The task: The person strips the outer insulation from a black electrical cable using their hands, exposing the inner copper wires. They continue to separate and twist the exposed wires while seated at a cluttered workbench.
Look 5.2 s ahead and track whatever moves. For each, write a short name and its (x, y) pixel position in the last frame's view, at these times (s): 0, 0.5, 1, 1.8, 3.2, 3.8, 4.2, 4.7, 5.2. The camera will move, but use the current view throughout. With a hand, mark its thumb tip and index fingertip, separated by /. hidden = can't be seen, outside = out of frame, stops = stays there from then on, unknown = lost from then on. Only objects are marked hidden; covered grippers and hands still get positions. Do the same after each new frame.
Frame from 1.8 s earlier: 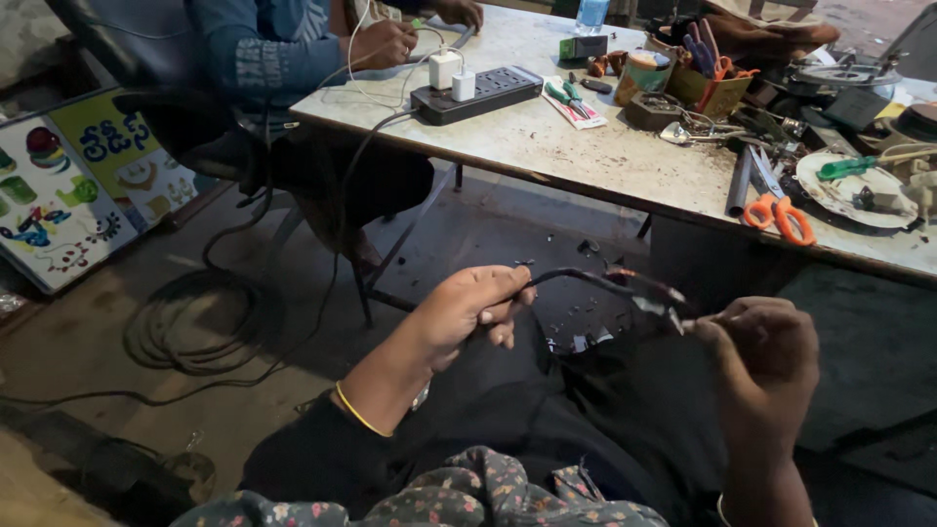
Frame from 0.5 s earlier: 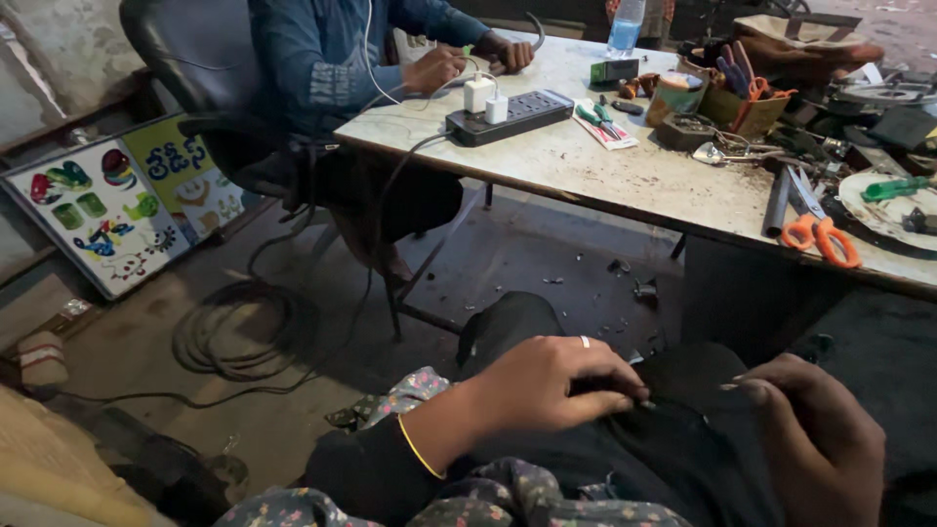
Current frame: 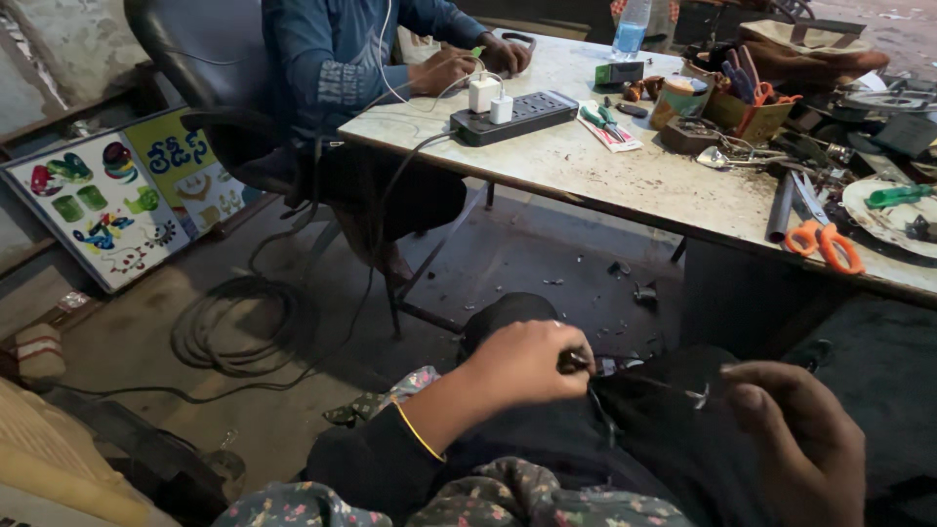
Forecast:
black electrical cable with partly stripped insulation: (583, 366) (555, 281) (589, 324) (643, 334) (631, 263) (555, 220) (588, 259) (584, 343) (607, 421)
left hand: (584, 380)/(585, 366) (538, 271)/(540, 252) (579, 322)/(587, 286) (598, 342)/(590, 323) (554, 272)/(554, 260) (651, 108)/(666, 117) (564, 147)/(595, 120) (487, 268)/(491, 253) (591, 446)/(582, 411)
right hand: (744, 391)/(733, 372) (636, 423)/(613, 384) (650, 402)/(699, 309) (741, 380)/(736, 347) (794, 282)/(792, 271) (722, 292)/(738, 264) (648, 366)/(648, 311) (671, 408)/(670, 375) (639, 437)/(651, 407)

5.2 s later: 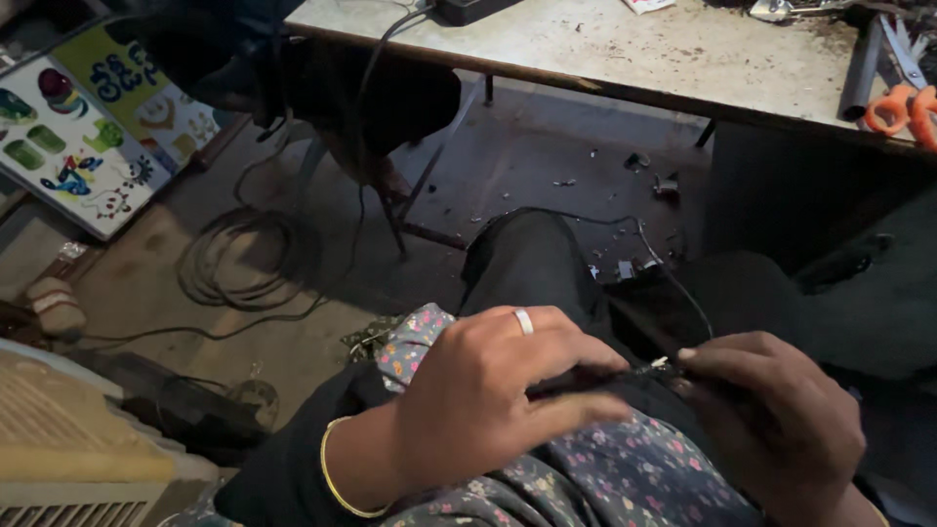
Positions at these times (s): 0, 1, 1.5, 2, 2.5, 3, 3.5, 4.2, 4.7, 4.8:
black electrical cable with partly stripped insulation: (637, 373) (635, 358) (660, 372) (668, 381) (651, 344) (655, 366) (658, 335) (640, 332) (627, 320) (625, 316)
left hand: (619, 418)/(606, 372) (606, 380)/(598, 355) (609, 400)/(627, 373) (646, 412)/(641, 381) (625, 366)/(633, 347) (627, 372)/(648, 364) (638, 383)/(630, 324) (608, 341)/(622, 356) (606, 338)/(596, 316) (599, 333)/(591, 313)
right hand: (674, 380)/(690, 348) (660, 386)/(688, 340) (666, 383)/(689, 372) (645, 402)/(676, 392) (653, 372)/(678, 341) (648, 383)/(665, 371) (669, 361)/(678, 337) (668, 346)/(667, 299) (654, 351)/(664, 301) (643, 355)/(659, 301)

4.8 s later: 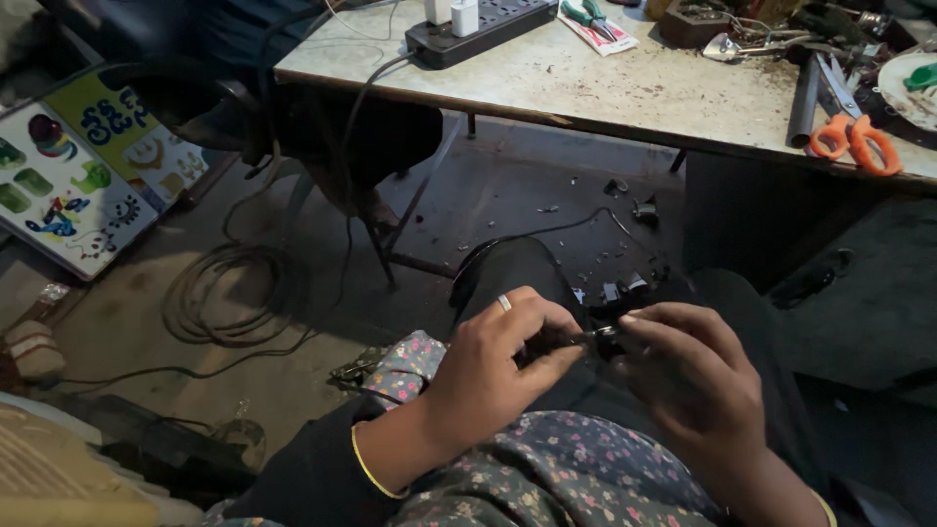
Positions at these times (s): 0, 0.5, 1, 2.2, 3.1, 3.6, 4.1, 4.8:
black electrical cable with partly stripped insulation: (600, 337) (599, 337) (622, 333) (604, 347) (609, 361) (602, 359) (594, 375) (582, 378)
left hand: (576, 354)/(568, 335) (574, 356)/(566, 350) (601, 383)/(598, 340) (590, 384)/(591, 350) (570, 357)/(592, 394) (575, 374)/(579, 372) (591, 406)/(589, 371) (586, 394)/(579, 378)
right hand: (620, 373)/(631, 321) (603, 376)/(626, 330) (643, 345)/(647, 322) (637, 364)/(628, 336) (672, 348)/(667, 326) (653, 362)/(663, 324) (619, 379)/(630, 363) (593, 394)/(602, 364)

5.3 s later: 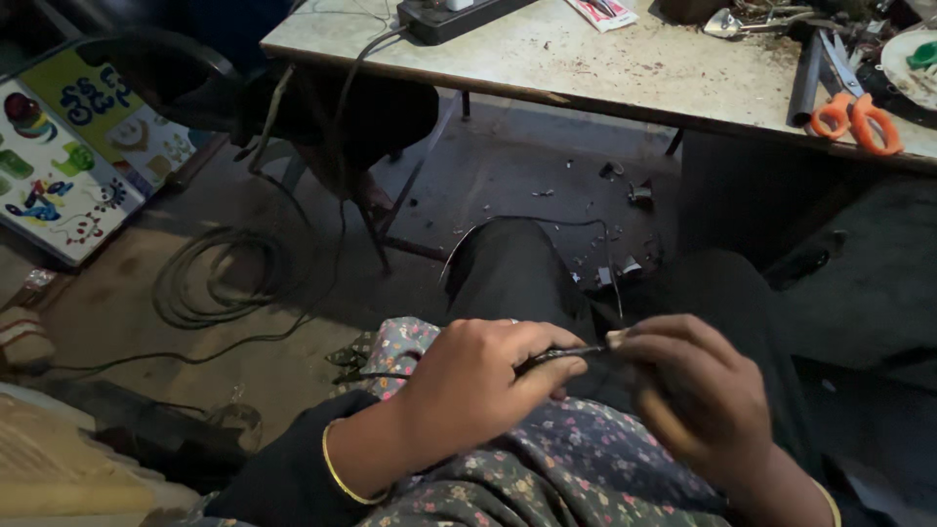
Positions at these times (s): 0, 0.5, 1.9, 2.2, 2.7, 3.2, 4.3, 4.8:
black electrical cable with partly stripped insulation: (583, 351) (593, 357) (592, 323) (585, 315) (574, 327) (566, 345) (613, 324) (599, 337)
left hand: (578, 373)/(581, 354) (581, 385)/(601, 348) (579, 336)/(591, 328) (571, 327)/(577, 311) (548, 337)/(556, 328) (554, 334)/(560, 333) (602, 421)/(617, 375) (581, 356)/(584, 323)
right hand: (634, 373)/(624, 343) (594, 369)/(615, 352) (606, 365)/(632, 322) (614, 348)/(614, 322) (613, 356)/(607, 333) (595, 371)/(585, 342) (631, 339)/(618, 317) (616, 348)/(627, 321)

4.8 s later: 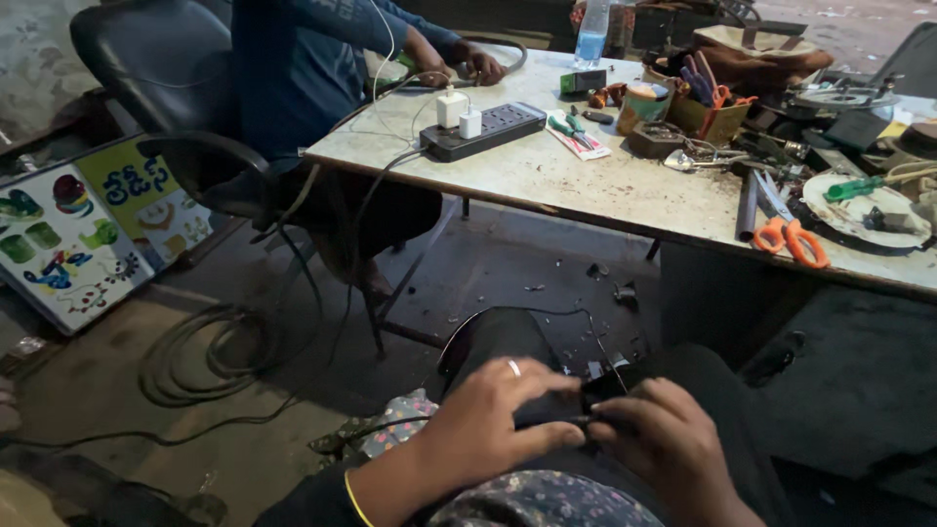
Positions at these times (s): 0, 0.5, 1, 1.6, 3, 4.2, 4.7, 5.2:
black electrical cable with partly stripped insulation: (583, 420) (574, 441) (556, 415) (576, 428) (569, 413) (558, 409) stops
left hand: (567, 434)/(569, 406) (563, 427)/(570, 444) (547, 390)/(545, 387) (566, 465)/(575, 449) (542, 397)/(544, 399) (565, 428)/(553, 383) (558, 438)/(545, 383) (548, 430)/(548, 378)
right hand: (599, 433)/(607, 407) (578, 461)/(580, 430) (584, 439)/(573, 413) (583, 428)/(567, 427) (589, 435)/(586, 388) (568, 444)/(577, 382) (600, 431)/(611, 387) (655, 400)/(625, 379)

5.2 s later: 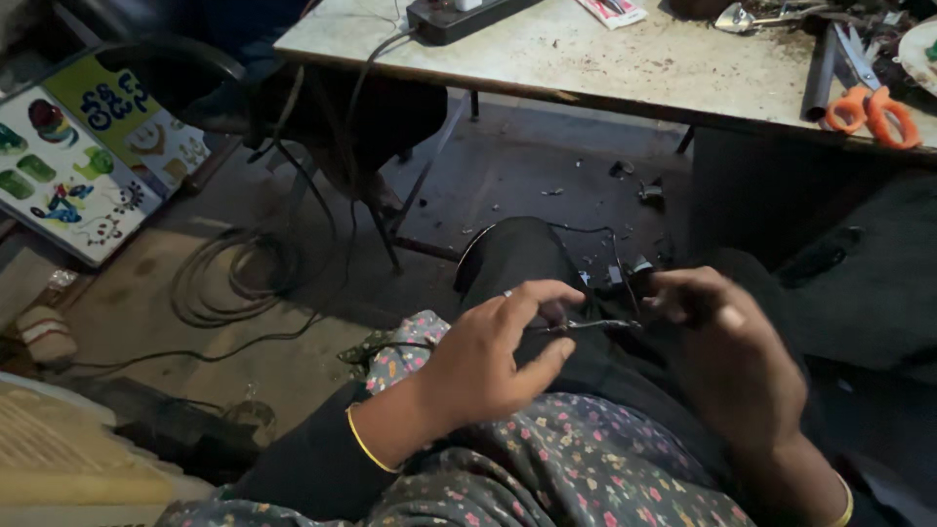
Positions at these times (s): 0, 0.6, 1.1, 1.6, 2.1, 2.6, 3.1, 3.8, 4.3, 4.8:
black electrical cable with partly stripped insulation: (589, 325) (607, 344) (562, 322) (586, 307) (600, 339) (595, 323) (602, 338) (605, 326) (590, 305) (601, 327)
left hand: (570, 350)/(570, 293) (577, 363)/(593, 328) (528, 263)/(529, 261) (561, 321)/(566, 299) (580, 361)/(577, 340) (585, 351)/(580, 336) (575, 362)/(585, 334) (601, 353)/(600, 344) (584, 332)/(576, 325) (598, 357)/(584, 347)
right hand: (698, 312)/(662, 289) (611, 368)/(614, 341) (591, 388)/(591, 370) (618, 349)/(607, 318) (622, 343)/(627, 333) (716, 281)/(711, 287) (627, 346)/(625, 316) (612, 340)/(623, 314) (653, 298)/(632, 277) (618, 335)/(621, 320)

